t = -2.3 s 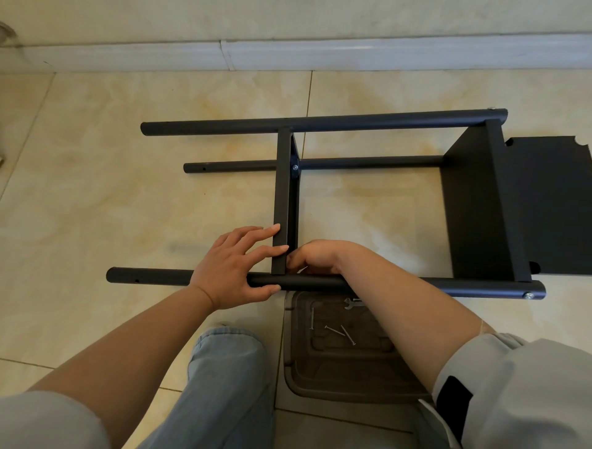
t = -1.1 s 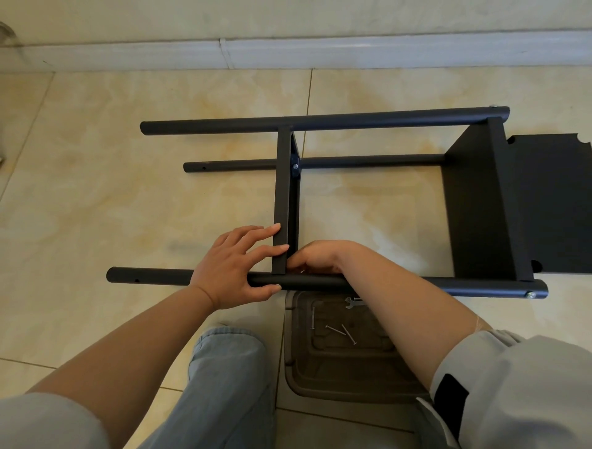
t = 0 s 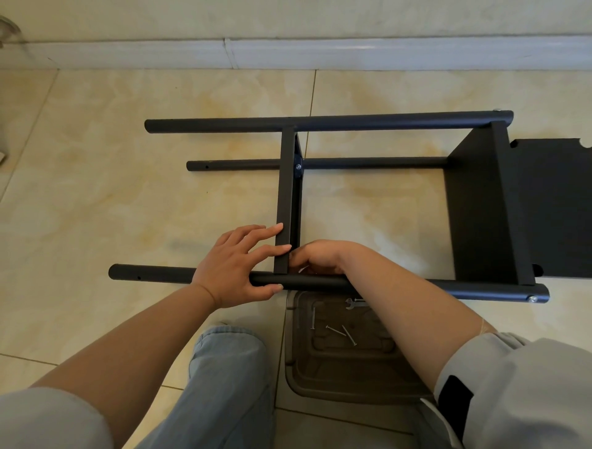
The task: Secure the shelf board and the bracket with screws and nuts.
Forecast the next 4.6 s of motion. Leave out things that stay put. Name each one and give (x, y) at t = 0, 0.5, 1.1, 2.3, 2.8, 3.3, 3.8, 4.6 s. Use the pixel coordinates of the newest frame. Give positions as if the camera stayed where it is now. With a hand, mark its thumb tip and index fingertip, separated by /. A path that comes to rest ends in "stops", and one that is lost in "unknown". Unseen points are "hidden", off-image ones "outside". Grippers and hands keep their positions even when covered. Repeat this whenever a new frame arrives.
black metal shelf frame: (351, 199) (351, 200) (351, 199) (348, 205) (348, 206) (345, 205) (346, 183) (348, 124)
left hand: (281, 282)/(289, 243) (281, 282)/(288, 243) (281, 282)/(288, 243) (281, 284)/(288, 245) (283, 284)/(290, 246) (280, 232)/(265, 199) (301, 146)/(292, 156) (285, 78)/(281, 75)
right hand: (286, 266)/(280, 272) (288, 266)/(280, 270) (286, 265)/(281, 271) (287, 266)/(279, 269) (285, 264)/(284, 274) (302, 229)/(304, 234) (354, 125)/(343, 106) (339, 32)/(349, 8)

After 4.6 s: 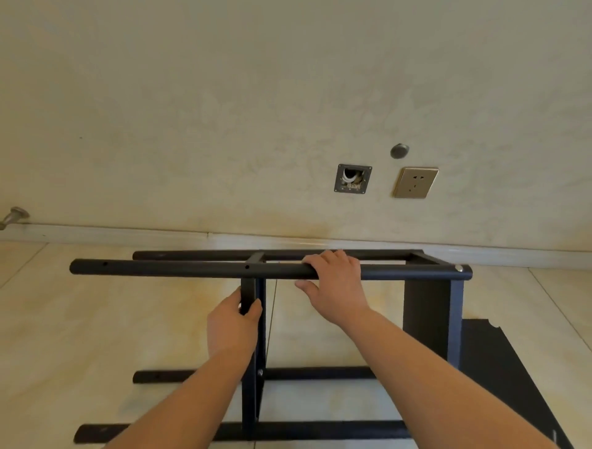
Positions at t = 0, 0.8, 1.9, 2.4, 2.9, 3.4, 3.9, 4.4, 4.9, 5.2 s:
black metal shelf frame: (305, 329) (320, 383) (328, 381) (327, 378) (322, 373) (321, 373) (322, 374) (327, 376) (326, 383) (325, 383)
left hand: (255, 296)/(252, 290) (267, 399)/(251, 383) (299, 442)/(286, 358) (301, 437)/(284, 360) (301, 436)/(286, 361) (301, 436)/(286, 361) (301, 437)/(286, 361) (301, 439)/(286, 361) (284, 445)/(288, 363) (292, 444)/(287, 362)
right hand: (295, 272)/(301, 253) (323, 396)/(324, 370) outside outside outside outside outside outside outside outside

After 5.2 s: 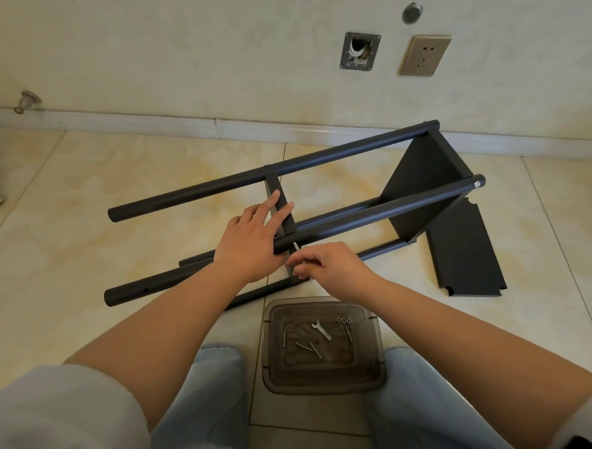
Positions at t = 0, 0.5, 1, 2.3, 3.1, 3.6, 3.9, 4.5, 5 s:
right hand: (294, 262)/(284, 260) (291, 245)/(279, 250) (293, 240)/(284, 248) (296, 257)/(305, 248) (299, 250)/(302, 242) (295, 239)/(315, 221) (293, 240)/(315, 223) (334, 332)/(326, 321) (315, 326)/(309, 317)

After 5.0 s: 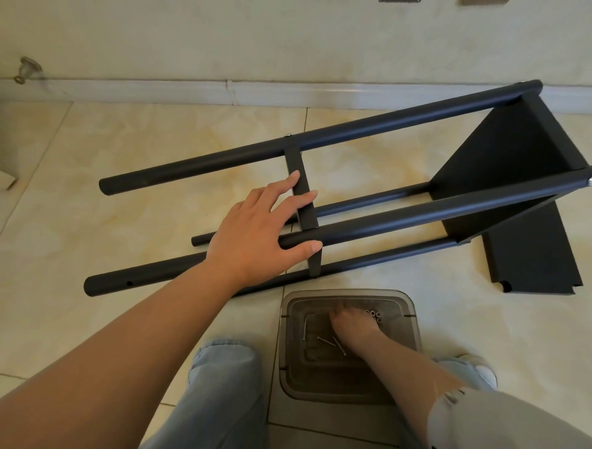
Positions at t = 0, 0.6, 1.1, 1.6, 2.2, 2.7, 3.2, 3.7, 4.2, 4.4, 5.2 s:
black metal shelf frame: (356, 194) (356, 194) (362, 197) (363, 199) (365, 218) stops
small silver nut: hidden hidden hidden (320, 214) (302, 255) hidden hidden hidden hidden hidden hidden
left hand: (320, 239)/(316, 186) (318, 240)/(316, 186) (320, 237)/(315, 187) (321, 239)/(314, 187) (292, 265)/(301, 207) (290, 265)/(299, 203) stops
right hand: (341, 322)/(334, 310) (346, 322)/(337, 308) (330, 332)/(317, 325) (322, 206)/(320, 205) (305, 248)/(294, 249) (295, 248)/(286, 250) stops

